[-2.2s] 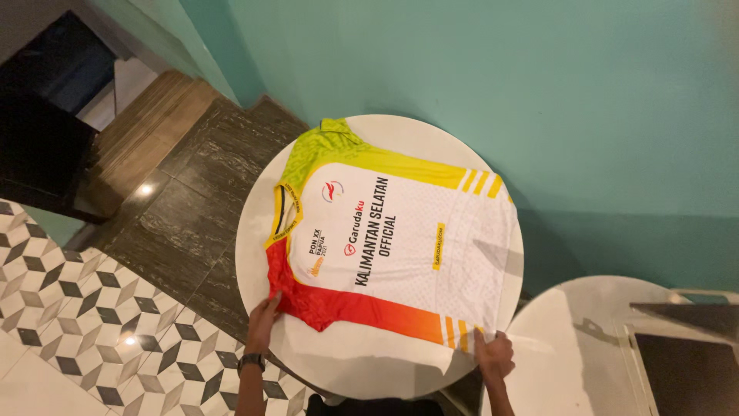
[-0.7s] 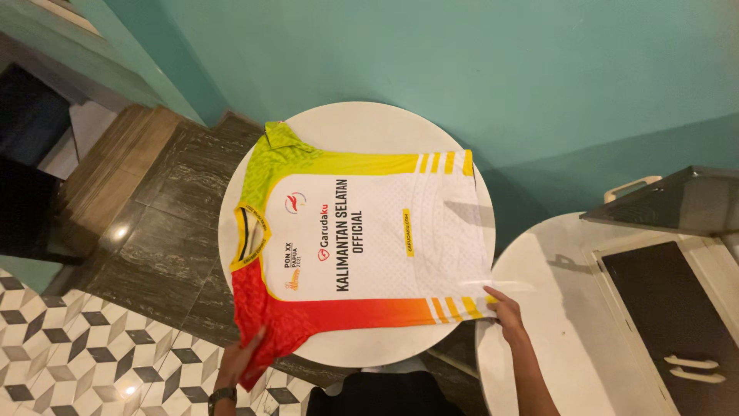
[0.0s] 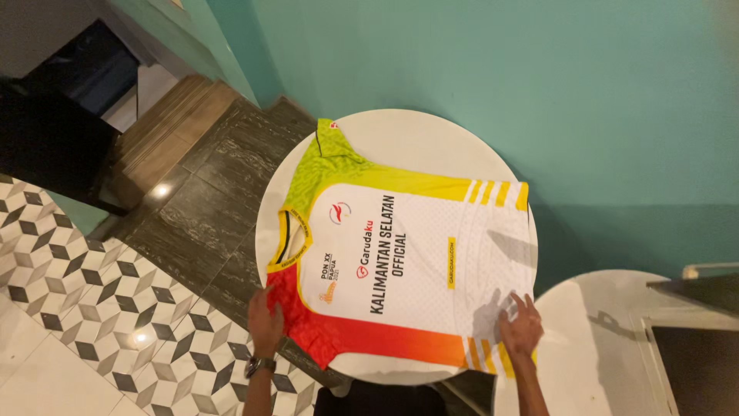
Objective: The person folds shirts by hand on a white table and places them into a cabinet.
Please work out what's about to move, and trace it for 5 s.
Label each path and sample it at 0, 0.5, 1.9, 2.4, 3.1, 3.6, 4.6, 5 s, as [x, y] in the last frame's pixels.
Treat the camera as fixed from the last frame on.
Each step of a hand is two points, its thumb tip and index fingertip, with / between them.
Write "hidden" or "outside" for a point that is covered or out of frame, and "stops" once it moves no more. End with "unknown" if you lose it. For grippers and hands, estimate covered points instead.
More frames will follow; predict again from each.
white jersey with red and green sleeves: [398, 263] [390, 271] [384, 257] [382, 257] [388, 250] [386, 245] stops
left hand: [278, 302]/[270, 283] [307, 290]/[299, 293] [326, 182]/[314, 166] [328, 205]/[316, 186] [272, 269]/[255, 254] [270, 311]/[253, 306] [266, 337]/[267, 342] [287, 353]/[280, 333]
right hand: [501, 309]/[513, 288] [484, 267]/[491, 257] [466, 206]/[481, 190] [479, 217]/[489, 204] [477, 304]/[494, 282] [499, 335]/[528, 322] [509, 345]/[515, 323] [513, 343]/[511, 330]

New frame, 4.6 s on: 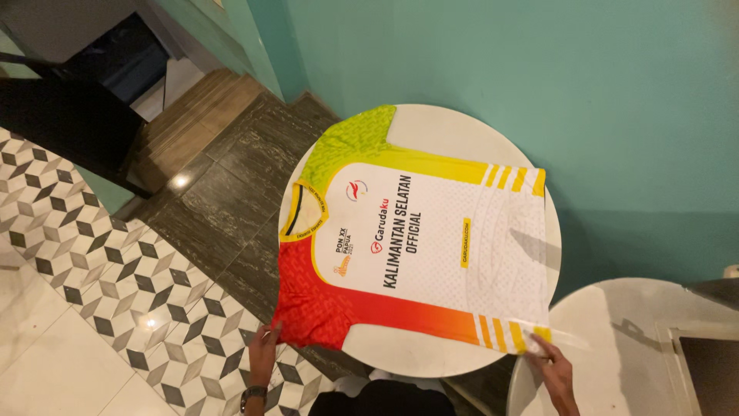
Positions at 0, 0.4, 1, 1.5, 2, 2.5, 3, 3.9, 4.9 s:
left hand: [281, 321]/[280, 326] [301, 337]/[295, 318] [280, 329]/[281, 323] [281, 304]/[280, 294] [290, 213]/[291, 211] [305, 192]/[301, 197] [288, 193]/[282, 182] [280, 250]/[271, 251] [335, 242]/[331, 219]
right hand: [524, 348]/[530, 327] [527, 346]/[526, 333] [529, 350]/[520, 329] [536, 330]/[532, 321] [548, 268]/[545, 263] [527, 258]/[528, 260] [526, 259]/[545, 252] [523, 282]/[546, 269] [523, 260]/[525, 241]

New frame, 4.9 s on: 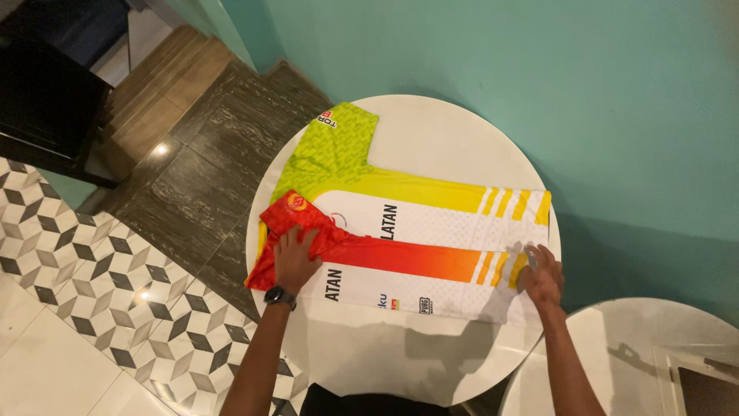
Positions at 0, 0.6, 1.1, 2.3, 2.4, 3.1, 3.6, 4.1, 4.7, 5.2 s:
white jersey with red and green sleeves: [402, 245] [396, 245] [391, 247] [387, 247] [384, 247] [384, 242] [379, 237] [390, 238] stops
left hand: [318, 257]/[312, 231] [345, 223]/[348, 204] [299, 255]/[292, 235] [293, 278]/[281, 256] [292, 278]/[281, 256] [291, 276]/[280, 254] [269, 259]/[274, 247] [276, 250]/[273, 248] [284, 262]/[278, 263] [272, 251]/[279, 257]
right hand: [526, 268]/[530, 246] [524, 268]/[529, 258] [528, 261]/[534, 252] [351, 196]/[362, 185] [342, 190]/[355, 183] [351, 180]/[361, 168] [316, 233]/[296, 229] [332, 254]/[339, 250] [343, 258]/[346, 262] [338, 242]/[339, 246]

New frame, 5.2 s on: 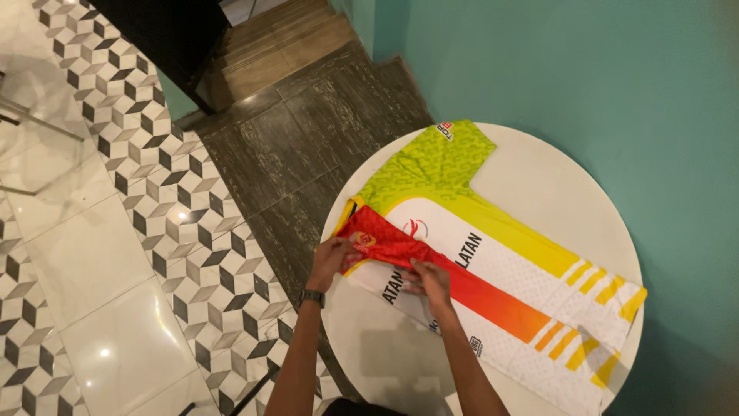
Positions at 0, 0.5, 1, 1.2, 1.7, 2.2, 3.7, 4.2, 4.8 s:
white jersey with red and green sleeves: [471, 275] [462, 276] [464, 287] [460, 290] [457, 288] [464, 292] [470, 310] [461, 316] [455, 316]
left hand: [350, 244]/[352, 251] [376, 265]/[369, 244] [366, 271]/[358, 244] [362, 272]/[353, 244] [377, 276]/[374, 249] [374, 232]/[371, 214] [348, 198]/[352, 189] [324, 234]/[332, 228] [323, 246]/[328, 240]
right hand: [415, 262]/[412, 265] [456, 304]/[466, 291] [541, 374]/[574, 366] [538, 377]/[570, 371] [533, 367]/[557, 353] [577, 359]/[597, 350] [640, 384]/[646, 378] [591, 409]/[593, 397] outside/[582, 413]

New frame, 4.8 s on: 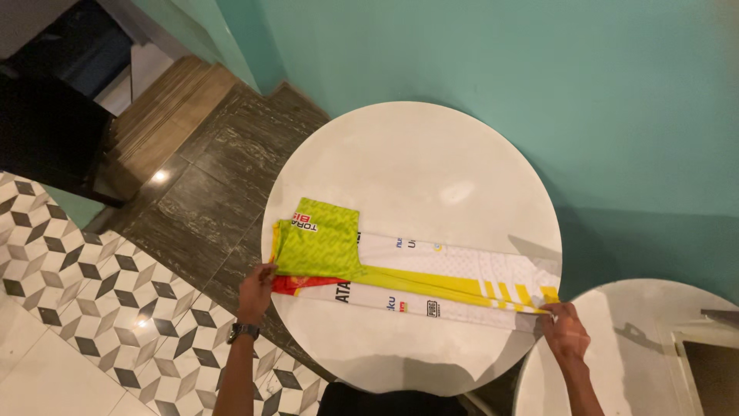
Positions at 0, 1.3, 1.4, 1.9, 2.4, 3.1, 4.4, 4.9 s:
white jersey with red and green sleeves: [410, 277] [412, 268] [415, 265] [420, 265] [421, 259] [411, 256] [423, 261] [419, 261]
left hand: [269, 271]/[272, 264] [320, 283]/[318, 258] [322, 280]/[319, 256] [310, 228]/[302, 215] [310, 225]/[302, 222] [291, 302]/[291, 301] [308, 248]/[307, 236] [303, 233]/[297, 221]
right hand: [545, 314]/[544, 307] [485, 280]/[499, 256] [488, 277]/[503, 253] [392, 224]/[390, 207] [358, 222]/[358, 219] [338, 313]/[339, 305] [361, 256]/[363, 241] [362, 245]/[368, 233]

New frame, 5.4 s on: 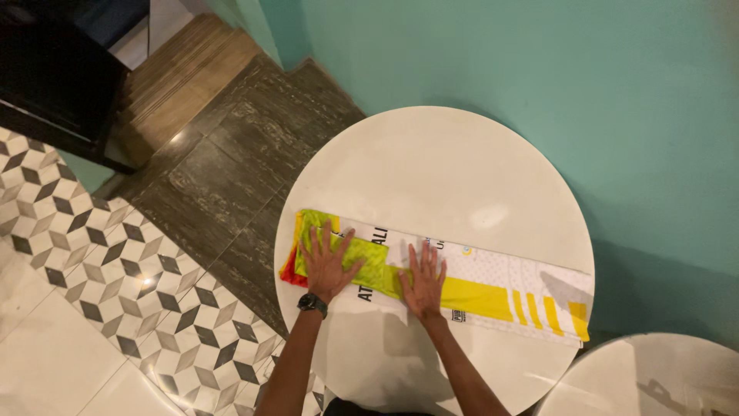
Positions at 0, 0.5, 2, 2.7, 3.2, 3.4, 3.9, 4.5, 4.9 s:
white jersey with red and green sleeves: [439, 281] [428, 277] [413, 255] [419, 284] [421, 299] [425, 312] [417, 291] [399, 257] [399, 258]
left hand: [363, 263]/[351, 230] [349, 250]/[336, 220] [422, 345]/[427, 325] outside/[420, 401] outside outside [399, 348]/[402, 344] [377, 286]/[375, 286] [374, 279]/[370, 277]
right hand: [400, 273]/[411, 246] [519, 286]/[534, 266] [460, 355]/[456, 337] outside/[451, 388] outside/[460, 414] outside [457, 358]/[455, 338] [426, 282]/[428, 275] [429, 273]/[429, 272]

